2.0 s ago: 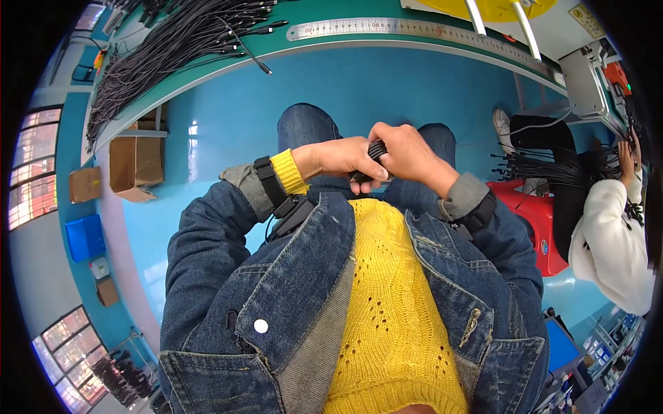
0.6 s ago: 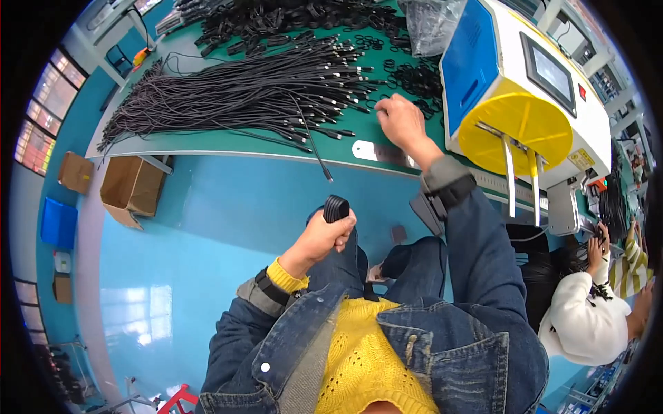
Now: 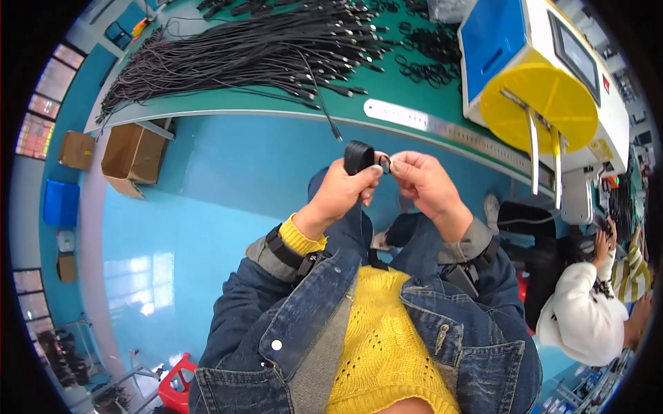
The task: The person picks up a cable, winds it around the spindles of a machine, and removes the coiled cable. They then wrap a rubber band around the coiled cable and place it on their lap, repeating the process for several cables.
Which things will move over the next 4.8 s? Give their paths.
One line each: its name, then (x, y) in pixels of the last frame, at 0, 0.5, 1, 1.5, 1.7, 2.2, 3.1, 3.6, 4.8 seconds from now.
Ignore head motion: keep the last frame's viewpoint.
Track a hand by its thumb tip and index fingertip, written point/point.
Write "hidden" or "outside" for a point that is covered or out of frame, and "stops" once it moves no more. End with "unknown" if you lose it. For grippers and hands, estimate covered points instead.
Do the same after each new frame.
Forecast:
black cable: (358, 160) (419, 198) (431, 221) (420, 222) (420, 218) (419, 208) (397, 214) outside hidden
black rubber band: (384, 164) (430, 228) (422, 228) (420, 225) (422, 220) (423, 208) hidden hidden hidden
left hand: (376, 163)/(377, 166) (433, 212)/(428, 217) (431, 240)/(429, 237) (416, 241)/(431, 234) (419, 229)/(434, 223) (410, 213)/(413, 208) (396, 230)/(390, 223) (290, 8)/(287, 8) (386, 222)/(395, 216)
right hand: (393, 162)/(389, 169) (435, 239)/(427, 238) (429, 235)/(430, 214) (434, 220)/(437, 206) (433, 215)/(436, 202) (435, 212)/(439, 203) (381, 219)/(395, 208) (399, 241)/(402, 240) (513, 261)/(510, 212)

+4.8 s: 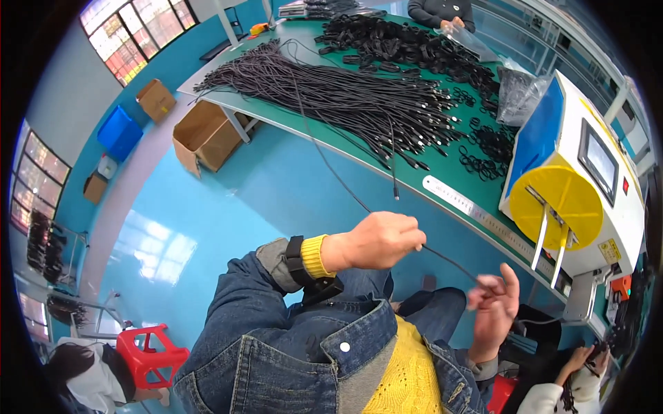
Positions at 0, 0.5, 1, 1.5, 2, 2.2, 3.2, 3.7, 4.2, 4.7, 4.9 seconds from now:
black cable: (363, 205) (483, 256) (556, 206) (548, 200) (569, 227) (568, 236) (572, 243) (566, 252) (566, 250) (551, 283) (514, 287)
left hand: (408, 245)/(415, 242) (517, 276)/(521, 275) (568, 223)/(570, 220) (554, 207)/(557, 202) (552, 229)/(563, 218) (547, 237)/(560, 225) (571, 249)/(579, 209) (563, 254)/(575, 213) (561, 256)/(569, 234) (541, 281)/(549, 264) (505, 296)/(505, 285)
right hand: (494, 300)/(502, 266) (537, 318)/(546, 315) (571, 246)/(577, 245) (556, 256)/(557, 257) (505, 301)/(504, 302) (505, 302)/(502, 303) (558, 252)/(587, 235) (556, 259)/(591, 228) (553, 252)/(573, 243) (548, 274)/(565, 273) (513, 289)/(528, 284)

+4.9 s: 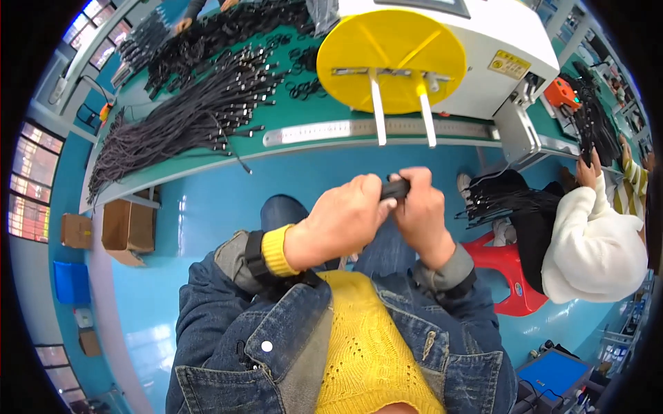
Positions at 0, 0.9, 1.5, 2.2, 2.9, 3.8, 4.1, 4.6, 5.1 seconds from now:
black cable: (392, 190) (330, 227) (328, 224) (270, 200) (243, 205) (253, 205) (251, 196) (274, 195) (296, 208)
black rubber band: hidden hidden hidden hidden hidden hidden (285, 120) (294, 202) (318, 197)
left hand: (385, 207)/(375, 196) (343, 240)/(339, 248) (336, 234)/(333, 243) (282, 208)/(279, 205) (259, 208)/(256, 212) (268, 211)/(263, 213) (268, 199)/(265, 202) (290, 199)/(292, 200) (311, 220)/(309, 221)
right hand: (394, 192)/(409, 176) (328, 225)/(329, 216) (334, 220)/(336, 214) (275, 194)/(277, 192) (290, 96)/(288, 84) (286, 117)/(279, 114) (282, 120)/(281, 117) (298, 198)/(296, 202) (318, 210)/(312, 200)

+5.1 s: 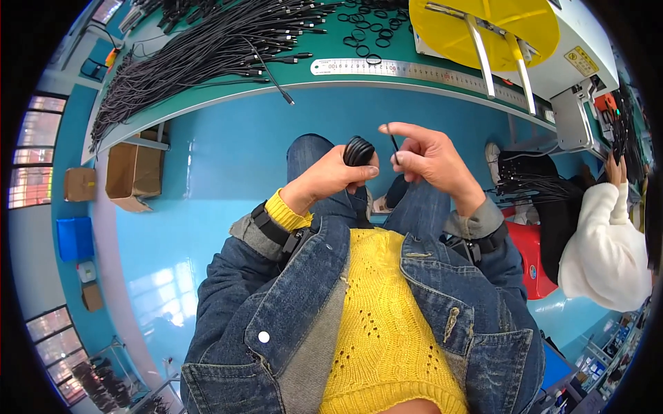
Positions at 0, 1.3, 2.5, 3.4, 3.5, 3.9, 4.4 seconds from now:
black cable: (358, 153) (363, 171) hidden hidden hidden hidden hidden
black cable: hidden hidden hidden (270, 163) (334, 152) (504, 100) (478, 17)
left hand: (378, 171)/(374, 170) (381, 197)/(372, 185) (161, 73)/(163, 68) (371, 190)/(381, 182) (407, 178)/(418, 170) (514, 101)/(520, 99) (482, 18)/(484, 18)
right hand: (393, 159)/(385, 146) (343, 169)/(367, 165) (367, 202)/(372, 201) (415, 195)/(410, 180) (435, 169)/(433, 154) (563, 133)/(575, 123) (540, 54)/(545, 57)

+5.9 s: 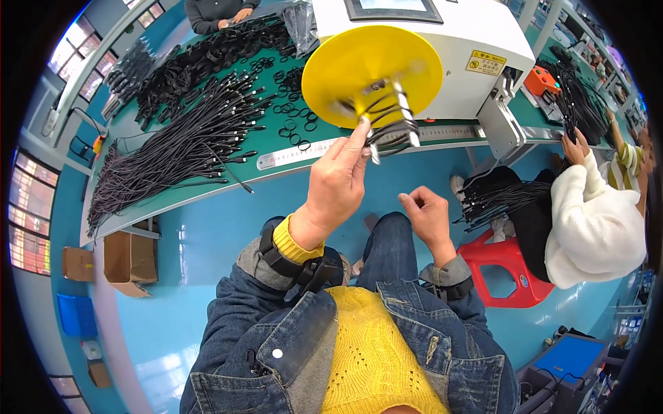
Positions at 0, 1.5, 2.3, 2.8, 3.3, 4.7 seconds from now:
black cable: (390, 124) (401, 132) (353, 247) (330, 255) (326, 263) (322, 257)
left hand: (368, 151)/(367, 122) (391, 142)/(387, 117) (351, 242)/(348, 234) (347, 245)/(347, 259) (339, 260)/(335, 272) (332, 272)/(331, 274)
right hand: (402, 195)/(409, 203) (404, 141)/(416, 108) (366, 234)/(365, 225) (339, 243)/(342, 234) (329, 253)/(327, 246) (326, 250)/(327, 245)

